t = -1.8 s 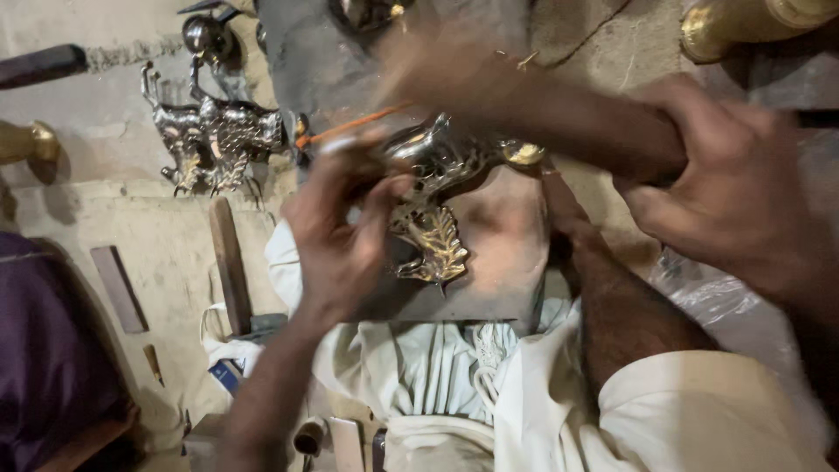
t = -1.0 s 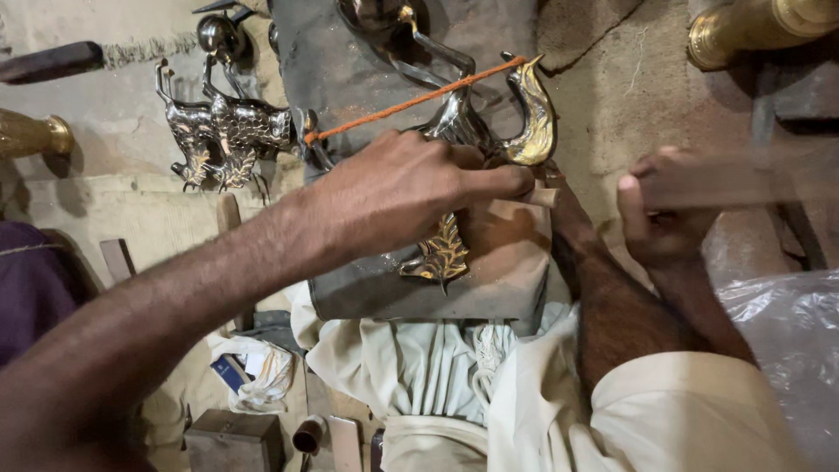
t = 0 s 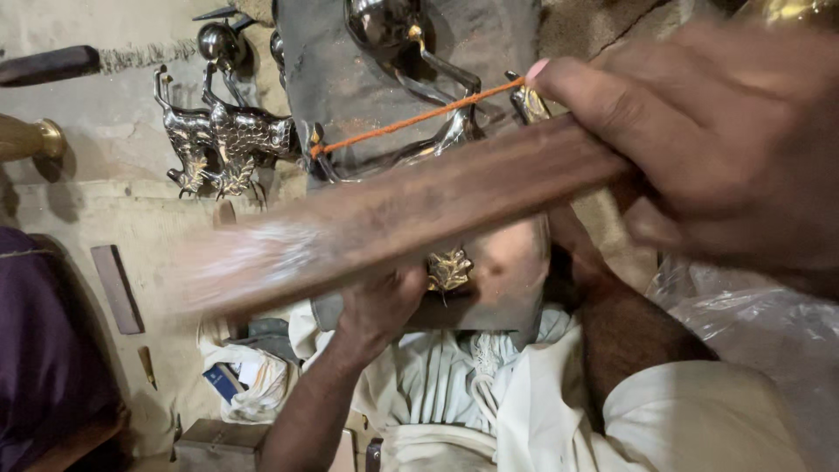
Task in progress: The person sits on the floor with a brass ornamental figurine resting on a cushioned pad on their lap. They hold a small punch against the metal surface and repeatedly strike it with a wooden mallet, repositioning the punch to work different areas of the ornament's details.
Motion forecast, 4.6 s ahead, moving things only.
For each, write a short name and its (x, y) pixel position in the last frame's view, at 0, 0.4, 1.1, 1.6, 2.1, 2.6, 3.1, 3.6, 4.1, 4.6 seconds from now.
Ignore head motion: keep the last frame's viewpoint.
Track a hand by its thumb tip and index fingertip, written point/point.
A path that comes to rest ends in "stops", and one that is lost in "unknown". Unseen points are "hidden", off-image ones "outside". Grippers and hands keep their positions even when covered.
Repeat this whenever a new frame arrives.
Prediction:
wooden mallet stick: (439, 210) (434, 169) (480, 135) (601, 138) (643, 192) (722, 140) (516, 103) (440, 116) (348, 111) (437, 75)
small wooden-handled punch: hidden hidden hidden (407, 150) (512, 213) (495, 193) hidden hidden hidden hidden
left hand: (416, 250)/(415, 226) (391, 238)/(353, 219) (393, 220)/(393, 190) (400, 185)/(420, 135) (431, 210)/(516, 194) (413, 196)/(488, 181) (381, 206)/(387, 164) (384, 203)/(340, 175) (372, 190)/(347, 175) (371, 192)/(361, 158)
right hand: (614, 150)/(548, 65) (604, 106)/(543, 30) (643, 90)/(602, 33) (662, 158)/(670, 115) (616, 182)/(667, 156) (605, 174)/(645, 118) (640, 105)/(596, 24) (599, 60)/outside (499, 30)/outside (582, 73)/outside

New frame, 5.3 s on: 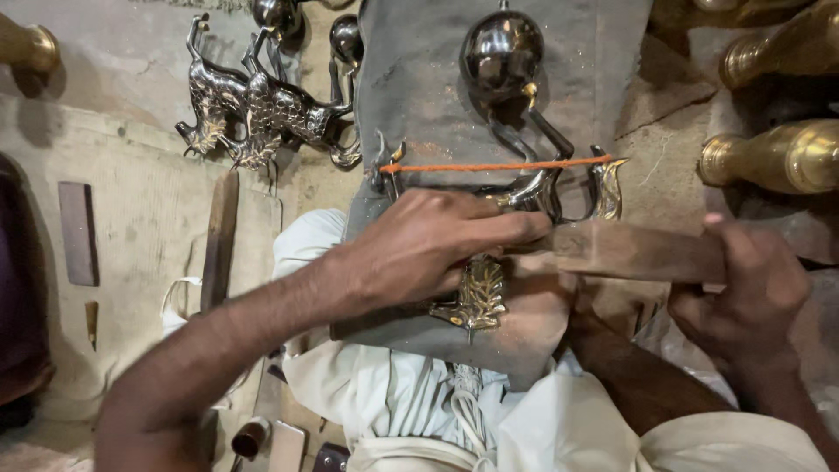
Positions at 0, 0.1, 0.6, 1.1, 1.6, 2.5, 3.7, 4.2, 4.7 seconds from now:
wooden mallet stick: (649, 253) (681, 248) (769, 306) (658, 240) (624, 145) (513, 126) (717, 220) (731, 199) (669, 298)
small wooden-handled punch: (522, 260) (528, 261) (560, 270) (523, 247) (464, 196) hidden (546, 208) (550, 206) (560, 270)
left hand: (465, 247)/(545, 225) (488, 239)/(555, 217) (516, 272)/(540, 255) (487, 244)/(552, 215) (447, 232)/(464, 187) (454, 213)/(448, 179) (475, 234)/(543, 188) (506, 221)/(565, 197) (517, 247)/(542, 255)
right hand: (682, 261)/(705, 245) (680, 260)/(722, 235) (665, 260)/(716, 259) (681, 272)/(697, 233) (715, 221)/(686, 176) (667, 123)/(609, 40) (704, 251)/(737, 220) (682, 254)/(729, 233) (710, 244)/(769, 233)

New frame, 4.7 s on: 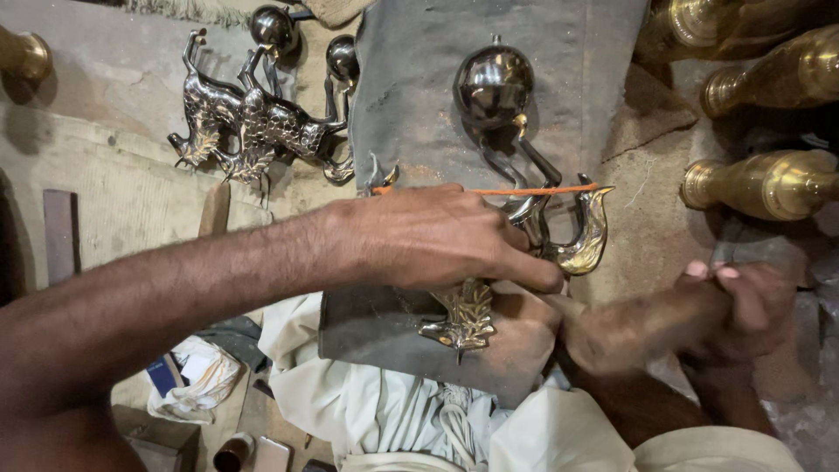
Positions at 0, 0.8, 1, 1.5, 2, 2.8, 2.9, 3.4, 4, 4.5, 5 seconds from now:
wooden mallet stick: (653, 325) (743, 151) (640, 88) (567, 72) (670, 67) (765, 313) (661, 298) (735, 376) (770, 340) (705, 263) (671, 159)
small wooden-handled punch: (548, 299) (504, 205) (451, 183) (447, 186) (498, 186) (568, 264) (556, 275) (551, 304) (556, 282) (563, 245) (476, 162)
left hand: (507, 276)/(531, 283) (451, 236)/(507, 198) (471, 224)/(451, 174) (478, 221)/(450, 190) (488, 224)/(495, 177) (514, 248)/(547, 256) (508, 245)/(537, 257) (508, 288)/(523, 278) (507, 287)/(535, 264) (505, 235)/(540, 233) (492, 216)/(481, 157)
right hand: (691, 274)/(745, 266) (716, 227)/(726, 182) (731, 181)/(723, 109) (725, 121)/(687, 27) (739, 179)/(732, 100) (655, 293)/(691, 285) (652, 291)/(686, 287) (648, 285)/(679, 293) (655, 284)/(694, 283) (661, 280)/(699, 275) (689, 228)/(733, 163)

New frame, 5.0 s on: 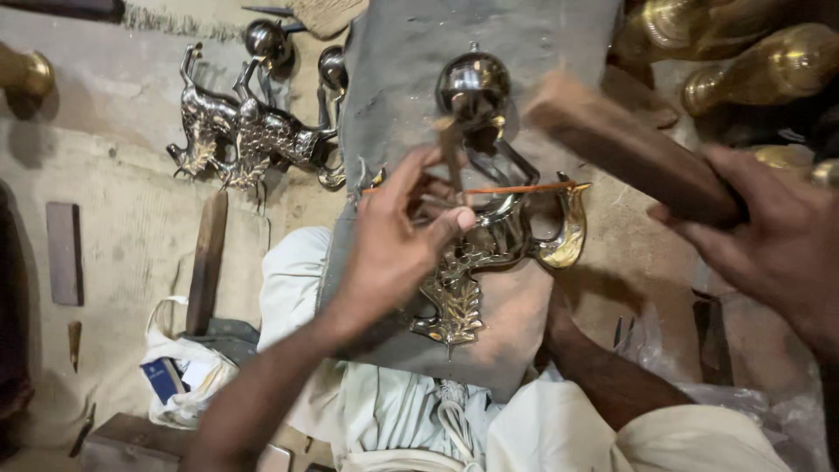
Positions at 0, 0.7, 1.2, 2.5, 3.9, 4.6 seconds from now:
wooden mallet stick: (638, 153) (522, 103) (583, 76) (646, 223) (742, 310) (669, 188)
small wooden-handled punch: (452, 160) (426, 194) (477, 171) (562, 206) (567, 259) (502, 169)
left hand: (469, 210)/(457, 155) (466, 215)/(421, 185) (480, 211)/(468, 153) (487, 222)/(558, 189) (532, 255)/(550, 248) (496, 218)/(501, 156)
right hand: (658, 218)/(694, 155) (649, 96)/(607, 10) (687, 133)/(682, 42) (648, 278)/(688, 236) (640, 261)/(699, 251) (649, 239)/(707, 186)

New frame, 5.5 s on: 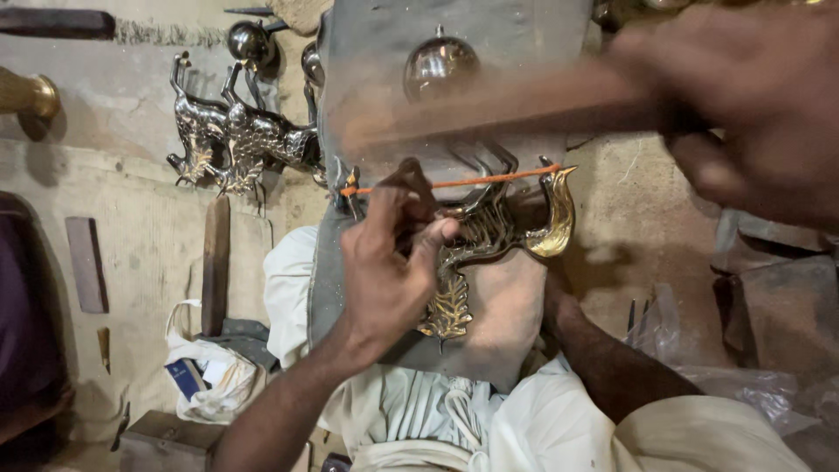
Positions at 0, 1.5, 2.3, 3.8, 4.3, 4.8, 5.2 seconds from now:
wooden mallet stick: (518, 105) (627, 141) (656, 303) (562, 155) (377, 253) (374, 268) (438, 253)
small wooden-handled punch: (421, 190) (496, 170) (558, 270) hidden hidden hidden hidden
left hand: (449, 220)/(419, 177) (457, 217)/(487, 155) (499, 255)/(552, 252) (430, 262)/(454, 222) (441, 263)/(427, 239) (440, 290)/(438, 263) (428, 281)/(431, 266)
right hand: (677, 125)/(632, 56) (679, 204)/(694, 141) (599, 257)/(639, 249) (671, 174)/(651, 111) (558, 183)/(519, 119) (592, 194)/(533, 135) (611, 205)/(546, 155)

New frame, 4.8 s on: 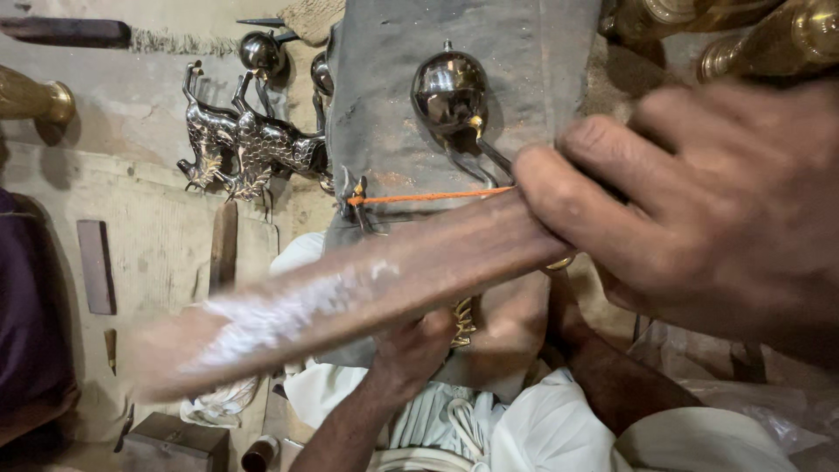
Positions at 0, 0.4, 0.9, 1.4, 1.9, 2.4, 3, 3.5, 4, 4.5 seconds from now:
wooden mallet stick: (380, 282) (443, 267) (611, 114) (668, 214) (738, 247) (645, 218) (631, 202) (615, 203) (710, 129) (694, 157)
small wooden-handled punch: hidden hidden hidden (563, 233) (566, 233) (560, 208) (533, 191) (501, 210) (513, 153) (552, 194)
left hand: (445, 301)/(442, 274) (433, 292)/(436, 277) (469, 225)/(481, 161) (515, 243)/(578, 218) (512, 234)/(566, 220) (505, 214)/(556, 202) (476, 209)/(522, 192) (457, 210)/(504, 197) (500, 203)/(514, 137) (486, 207)/(547, 184)
right hand: (597, 212)/(539, 154) (616, 223)/(551, 174) (671, 189)/(691, 126) (642, 236)/(686, 216) (665, 240)/(713, 206) (643, 257)/(666, 220) (644, 247)/(676, 202) (654, 237)/(679, 189) (664, 200)/(702, 152) (657, 236)/(696, 181)

